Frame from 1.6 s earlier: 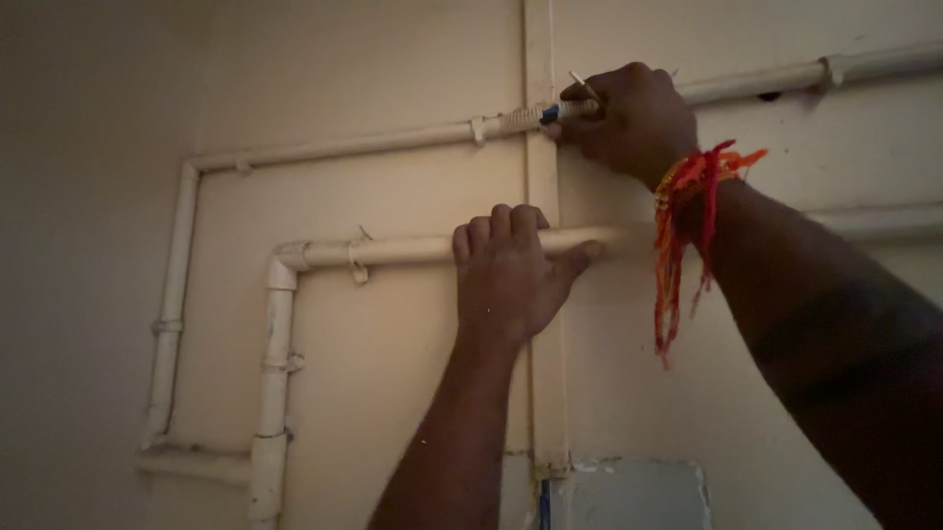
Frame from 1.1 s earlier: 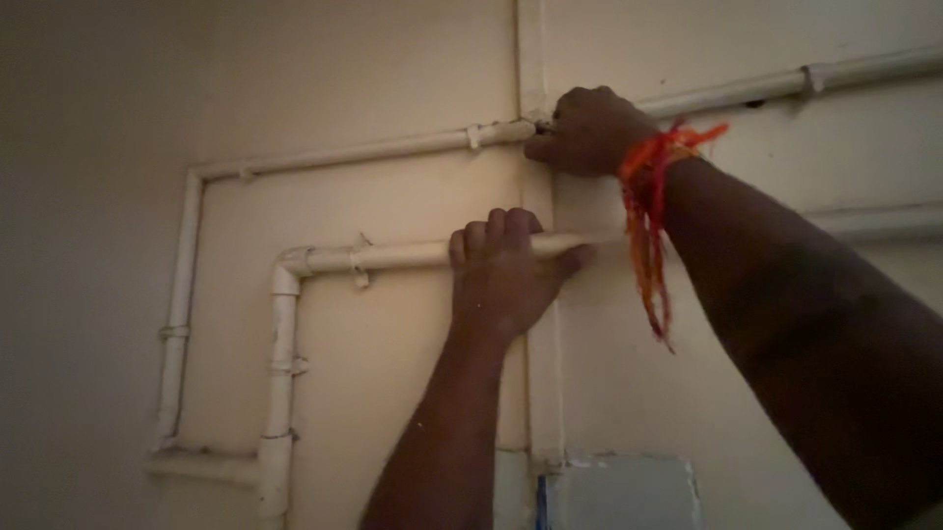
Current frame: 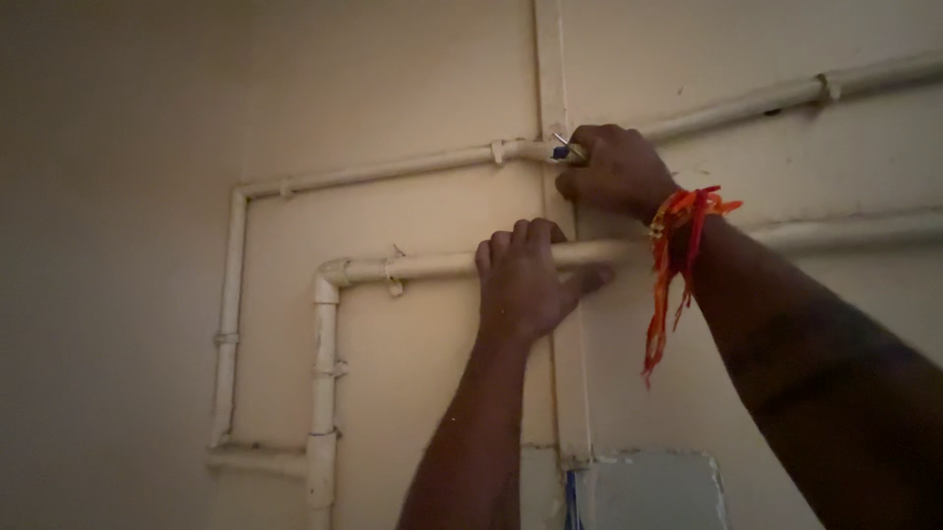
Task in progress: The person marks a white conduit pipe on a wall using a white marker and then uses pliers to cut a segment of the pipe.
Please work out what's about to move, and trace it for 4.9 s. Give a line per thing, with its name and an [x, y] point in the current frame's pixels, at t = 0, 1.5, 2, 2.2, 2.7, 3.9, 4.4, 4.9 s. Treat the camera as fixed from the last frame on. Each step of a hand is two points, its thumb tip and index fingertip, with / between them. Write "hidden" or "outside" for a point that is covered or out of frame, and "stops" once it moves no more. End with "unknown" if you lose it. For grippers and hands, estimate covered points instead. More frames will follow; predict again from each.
orange-handled pliers: hidden outside outside hidden hidden [734, 186] [707, 139] [709, 140]
thin yellowish pen-like tool: [569, 146] outside outside outside hidden hidden hidden hidden
right hand: [563, 183]/[581, 168] outside outside outside outside [809, 218]/[792, 201] [781, 168]/[765, 157] [736, 152]/[784, 155]

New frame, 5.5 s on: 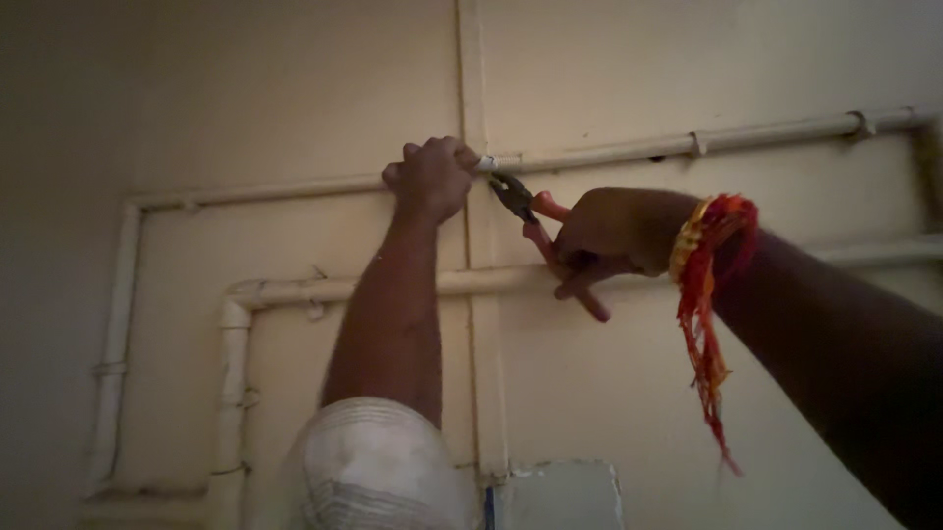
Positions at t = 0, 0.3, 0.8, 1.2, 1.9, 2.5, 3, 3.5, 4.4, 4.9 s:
orange-handled pliers: [541, 230] [509, 234] [482, 221] [479, 222] [520, 221] [641, 356] [558, 194] [534, 202] [536, 209] [647, 227]
left hand: [473, 159]/[469, 164] [473, 167]/[464, 165] [467, 162]/[470, 171] [470, 166]/[476, 167] [479, 173]/[470, 164] [478, 180]/[468, 153] [482, 201]/[463, 158] stops
right hand: [564, 286]/[600, 295] [530, 296]/[535, 296] [476, 249]/[481, 250] [478, 230]/[483, 262] [514, 258]/[529, 262] [633, 346]/[627, 392] [600, 222]/[602, 219] [550, 224]/[555, 215] [538, 208]/[570, 241] [633, 242]/[669, 277]

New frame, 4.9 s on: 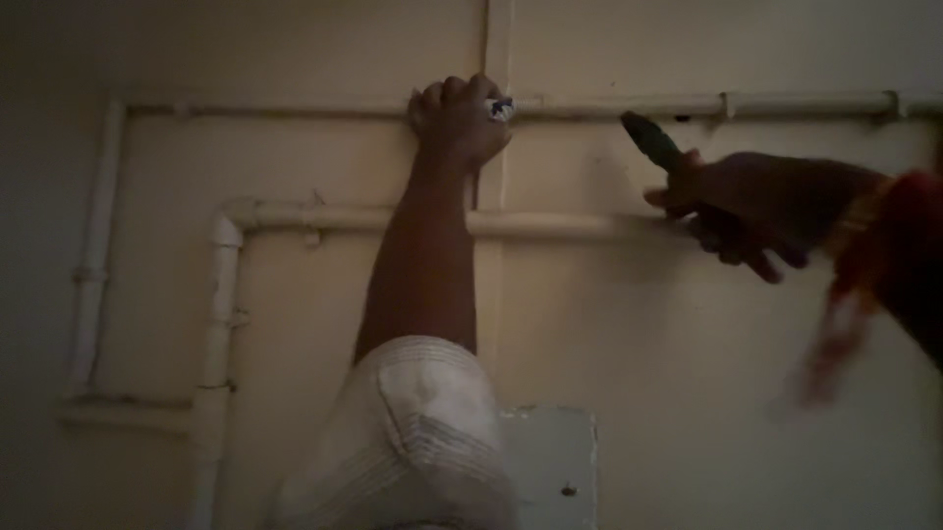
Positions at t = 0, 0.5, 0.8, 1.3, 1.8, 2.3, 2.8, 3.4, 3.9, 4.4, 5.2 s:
orange-handled pliers: [679, 172] [642, 169] [640, 161] [655, 162] [664, 168] [665, 181] [667, 179] [660, 179] [665, 180] [663, 169] [654, 178]
left hand: [503, 133]/[492, 91] [514, 118]/[486, 83] [489, 81]/[486, 91] [506, 111]/[473, 106] [644, 235]/[617, 240] [494, 118]/[479, 117] [483, 100]/[482, 92] [478, 91]/[477, 90] [487, 87]/[488, 80] [480, 82]/[478, 87] [473, 99]/[469, 90]
right hand: [662, 188]/[694, 228] [653, 168]/[676, 176] [651, 165]/[679, 179] [668, 162]/[694, 193] [678, 172]/[702, 195] [677, 187]/[703, 204] [677, 181]/[704, 201] [673, 178]/[697, 195] [677, 182]/[700, 196] [676, 172]/[703, 184] [666, 183]/[695, 189]

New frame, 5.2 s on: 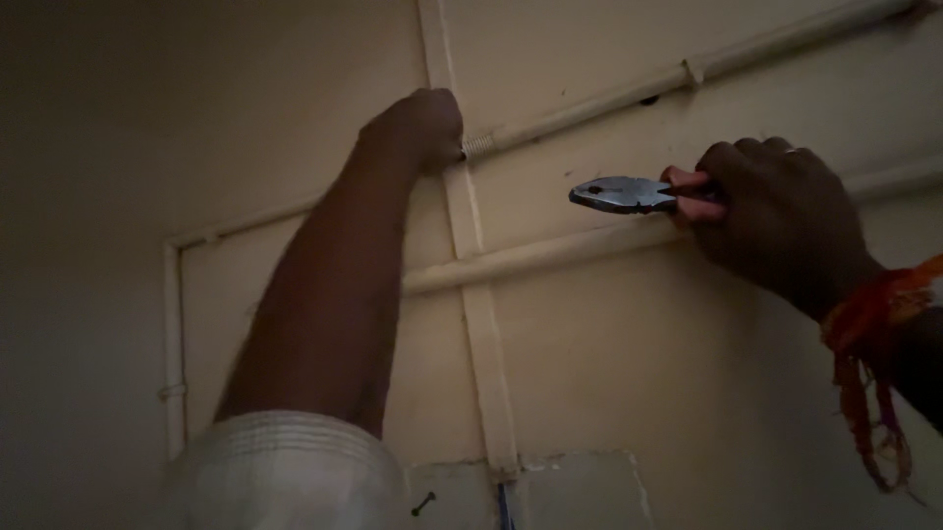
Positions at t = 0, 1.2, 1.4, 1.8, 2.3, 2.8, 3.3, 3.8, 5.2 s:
orange-handled pliers: [660, 194] [677, 200] [671, 206] [665, 214] [678, 203] [601, 188] [549, 237] [516, 228] [514, 219]
left hand: [446, 154]/[442, 145] [458, 143]/[458, 126] [454, 155]/[459, 139] [458, 165]/[467, 145] [497, 199]/[447, 145] [525, 277]/[483, 274] [524, 282]/[480, 279] [537, 303]/[488, 278] [508, 333]/[485, 279]
right hand: [675, 198]/[717, 197] [695, 197]/[731, 202] [694, 206]/[728, 211] [684, 209]/[727, 212] [698, 205]/[730, 207] [629, 208]/[653, 194] [556, 291]/[558, 290] [519, 279]/[544, 305] [513, 253]/[524, 249]

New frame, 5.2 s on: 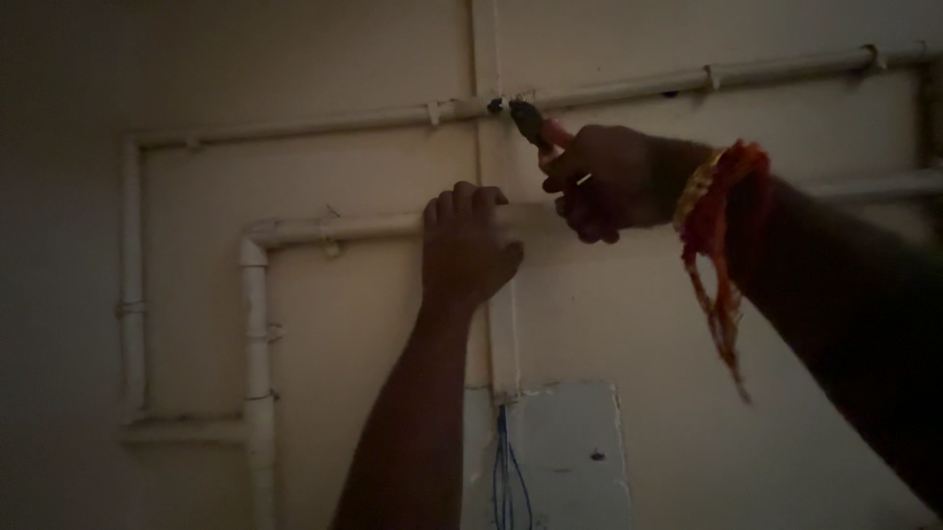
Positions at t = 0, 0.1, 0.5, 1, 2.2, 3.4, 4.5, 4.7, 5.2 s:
orange-handled pliers: [551, 146] [551, 144] [558, 150] [544, 161] [565, 139] [533, 159] [532, 155] [533, 161] [545, 181]
left hand: [511, 251]/[498, 201] [514, 252]/[499, 200] [515, 251]/[499, 200] [504, 250]/[494, 203] [514, 249]/[500, 198] [526, 221]/[512, 198] [531, 207]/[503, 207] [537, 199]/[493, 183] [543, 218]/[507, 196]
right hand: [544, 177]/[556, 174] [545, 166]/[564, 188] [554, 188]/[582, 204] [547, 204]/[561, 211] [555, 169]/[580, 184] [608, 206]/[564, 189] [537, 192]/[539, 191] [529, 180]/[532, 178] [529, 177]/[534, 210]

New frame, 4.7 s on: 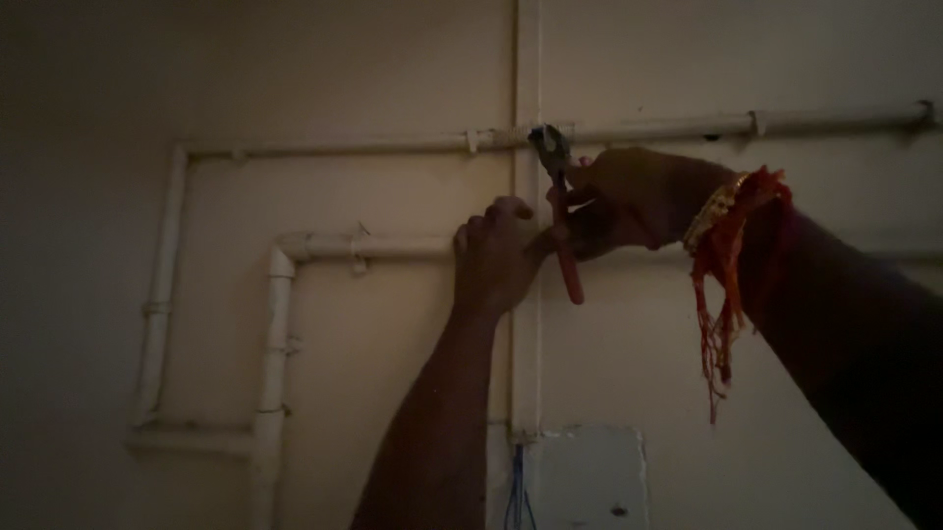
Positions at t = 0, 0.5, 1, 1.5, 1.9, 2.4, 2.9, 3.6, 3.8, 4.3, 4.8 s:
orange-handled pliers: [564, 193] [575, 214] [570, 217] [592, 182] [579, 180] [588, 175] [596, 179] [599, 194] [581, 193] [571, 184] [582, 177]
left hand: [566, 231]/[522, 213] [571, 250]/[536, 226] [568, 228]/[548, 242] [562, 227]/[551, 230] [560, 235]/[550, 231] [559, 244]/[545, 229] [557, 248]/[544, 228] [572, 259]/[541, 231] [572, 262]/[546, 237] [567, 264]/[540, 232] [560, 268]/[542, 230]
right hand: [559, 211]/[562, 210] [559, 208]/[563, 241] [557, 287]/[558, 283] [590, 275]/[596, 269] [593, 270]/[595, 262] [596, 249]/[598, 247] [639, 241]/[611, 174] [613, 213]/[608, 236] [584, 238]/[582, 253] [581, 270]/[585, 256] [587, 208]/[601, 232]

